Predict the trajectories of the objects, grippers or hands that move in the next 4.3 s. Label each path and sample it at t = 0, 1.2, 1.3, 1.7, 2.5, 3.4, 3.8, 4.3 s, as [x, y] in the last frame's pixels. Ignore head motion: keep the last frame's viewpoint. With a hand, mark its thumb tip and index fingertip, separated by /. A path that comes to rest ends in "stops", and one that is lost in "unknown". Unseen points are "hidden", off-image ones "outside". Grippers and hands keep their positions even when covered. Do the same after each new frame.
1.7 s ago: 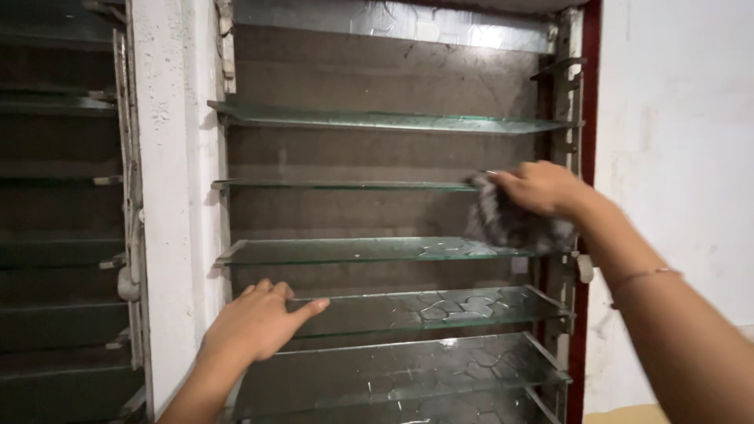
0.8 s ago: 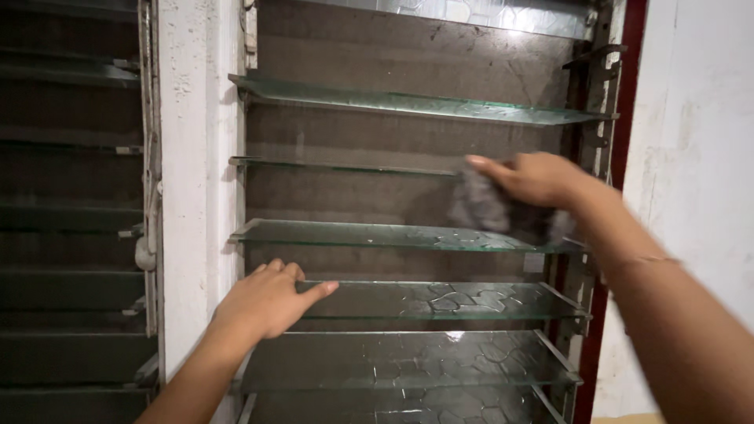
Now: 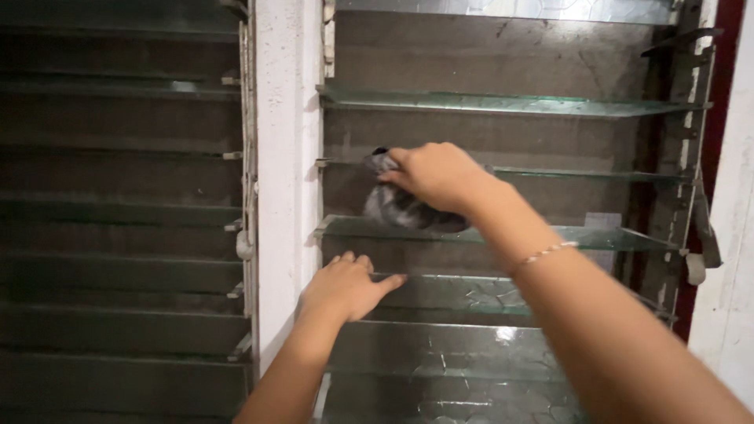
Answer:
dark gray cleaning cloth: [412, 204] [397, 275] [400, 277] [611, 275] [529, 369] [557, 351] [542, 377] [505, 382]
left hand: [401, 278]/[364, 268] [371, 284]/[368, 265] [368, 285]/[366, 265] [391, 276]/[368, 268] [390, 279]/[361, 270] [365, 354]/[366, 306] [206, 368]/[209, 317] [166, 329]/[159, 290]
right hand: [384, 177]/[398, 165] [402, 254]/[403, 226] [393, 255]/[394, 226] [627, 266]/[620, 244] [534, 388]/[537, 384] [582, 309]/[548, 326] [605, 345]/[559, 331] [557, 363]/[510, 335]

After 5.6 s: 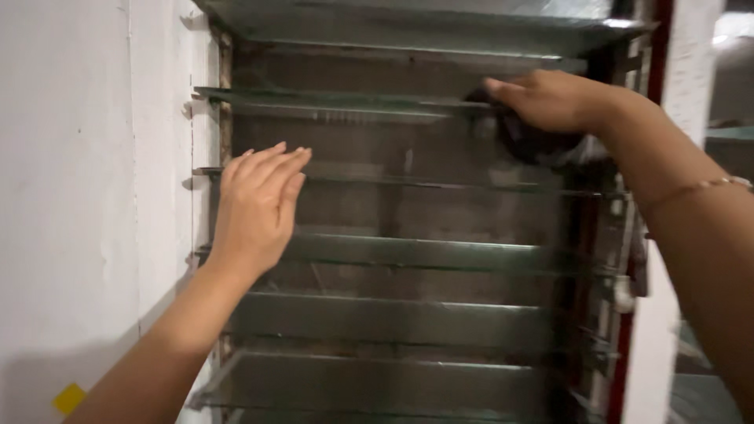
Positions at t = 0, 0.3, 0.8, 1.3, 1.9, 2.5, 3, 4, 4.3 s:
dark gray cleaning cloth: [540, 138] [290, 142] [441, 148] [442, 161] [335, 140] [443, 148] [314, 149] [315, 211] [543, 214]
left hand: [299, 177]/[304, 157] [277, 187]/[282, 175] [270, 193]/[275, 186] [279, 189]/[276, 182] [276, 181]/[275, 170] [276, 183]/[273, 175] [271, 187]/[271, 170] [258, 175]/[237, 129] [277, 177]/[272, 164]
right hand: [488, 87]/[501, 93] [227, 92]/[229, 87] [392, 103]/[431, 120] [385, 100]/[429, 124] [310, 94]/[304, 84] [403, 101]/[422, 128] [329, 129]/[308, 98] [285, 181]/[273, 169] [511, 198]/[529, 189]

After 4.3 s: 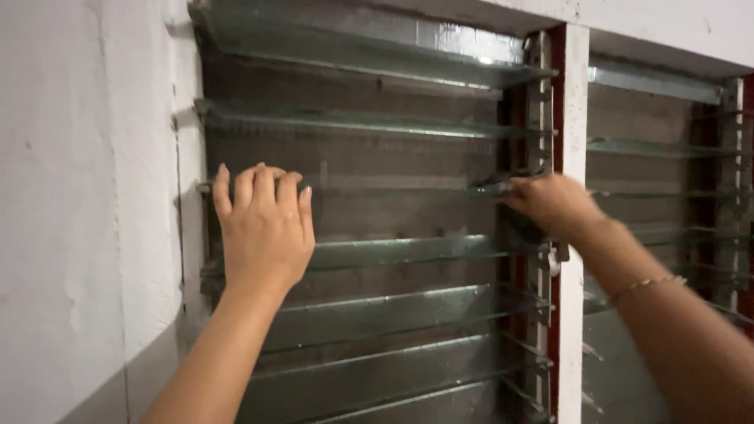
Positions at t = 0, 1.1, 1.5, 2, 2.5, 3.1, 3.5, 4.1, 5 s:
dark gray cleaning cloth: [521, 212] [483, 218] [406, 291] [419, 292] [423, 301] [508, 286] [402, 317] [439, 303] [315, 308]
left hand: [306, 192]/[294, 180] [308, 200]/[297, 189] [310, 208]/[297, 195] [305, 211]/[298, 198] [319, 215]/[297, 199] [310, 331]/[309, 284] [309, 326]/[287, 329] [295, 321]/[275, 348] [292, 344]/[281, 343]
right hand: [496, 200]/[505, 192] [490, 243]/[477, 211] [382, 263]/[403, 280] [380, 268]/[384, 266] [391, 274]/[395, 263] [478, 247]/[469, 244] [376, 282]/[359, 270] [396, 290]/[401, 253] [319, 304]/[283, 268]

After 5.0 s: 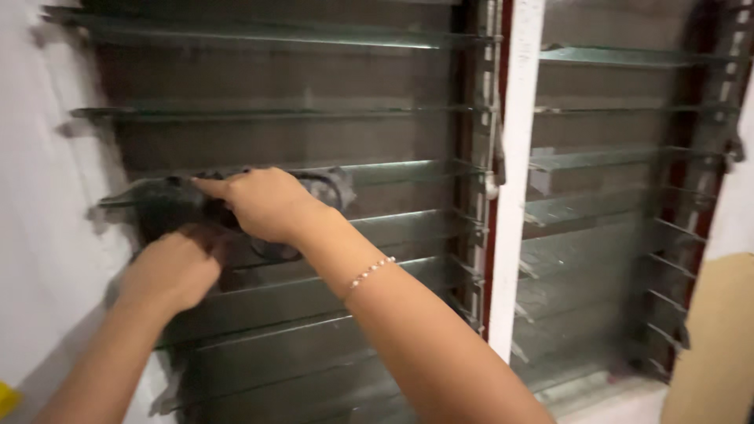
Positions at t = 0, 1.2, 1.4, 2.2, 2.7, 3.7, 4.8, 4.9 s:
dark gray cleaning cloth: [230, 212] [425, 211] [354, 236] [424, 226] [263, 237] [227, 263] [278, 241] [268, 244]
left hand: [218, 247]/[213, 247] [228, 230]/[210, 251] [231, 221]/[218, 235] [234, 229]/[218, 236] [228, 225]/[220, 243] [214, 213]/[210, 232] [247, 218]/[216, 208] [247, 212]/[215, 206]
right hand: [232, 207]/[191, 172] [441, 179]/[422, 182] [349, 264]/[350, 236] [408, 220]/[428, 222] [250, 251]/[246, 238] [202, 325]/[216, 242] [227, 280]/[224, 246] [260, 285]/[262, 234]

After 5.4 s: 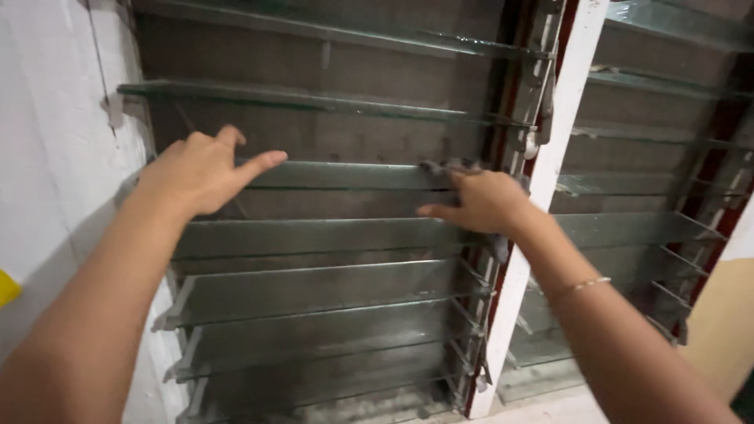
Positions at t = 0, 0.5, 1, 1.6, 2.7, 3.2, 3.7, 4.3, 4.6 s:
dark gray cleaning cloth: [462, 183] [300, 184] [379, 224] [392, 231] [436, 243] [407, 227] [320, 231] [362, 285] [278, 299]
left hand: [281, 158]/[232, 140] [249, 144]/[232, 144] [253, 219]/[239, 215] [240, 214]/[222, 199] [246, 207]/[224, 206] [257, 215]/[226, 215] [239, 207]/[225, 224] [246, 220]/[214, 224] [241, 219]/[220, 227]
right hand: [422, 217]/[444, 166] [328, 207]/[280, 165] [380, 247]/[376, 232] [376, 219]/[397, 229] [414, 223]/[410, 220] [394, 231]/[381, 218] [343, 256]/[325, 238] [338, 301]/[328, 279] [155, 344]/[177, 291]

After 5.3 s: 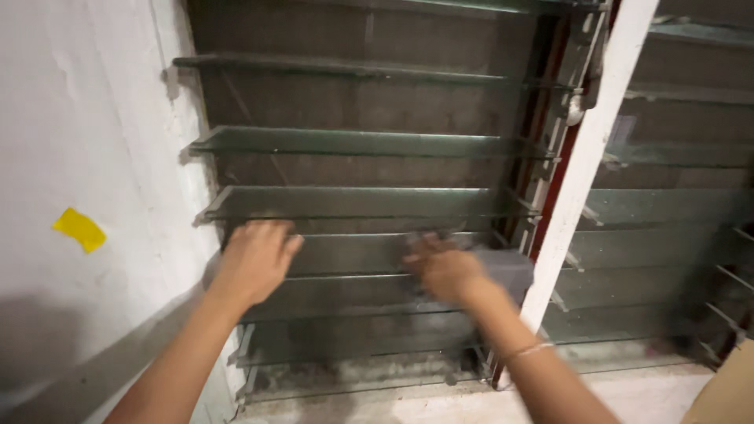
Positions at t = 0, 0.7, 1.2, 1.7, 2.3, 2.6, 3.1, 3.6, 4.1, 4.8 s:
dark gray cleaning cloth: [477, 269] [476, 279] [355, 265] [463, 304] [271, 316] [432, 308] [449, 315] [342, 309] [464, 317] [422, 315]
left hand: [298, 239]/[288, 229] [293, 235]/[276, 236] [309, 243]/[271, 233] [310, 244]/[272, 236] [308, 246]/[275, 237] [311, 240]/[277, 231] [316, 314]/[304, 289] [294, 284]/[281, 272] [307, 289]/[277, 275] [308, 290]/[275, 270]
right hand: [428, 280]/[412, 257] [451, 241]/[452, 226] [318, 295]/[321, 247] [481, 309]/[480, 286] [264, 325]/[266, 309] [436, 293]/[432, 274] [444, 336]/[450, 316] [316, 308]/[312, 290] [441, 321]/[437, 294] [425, 295]/[417, 284]

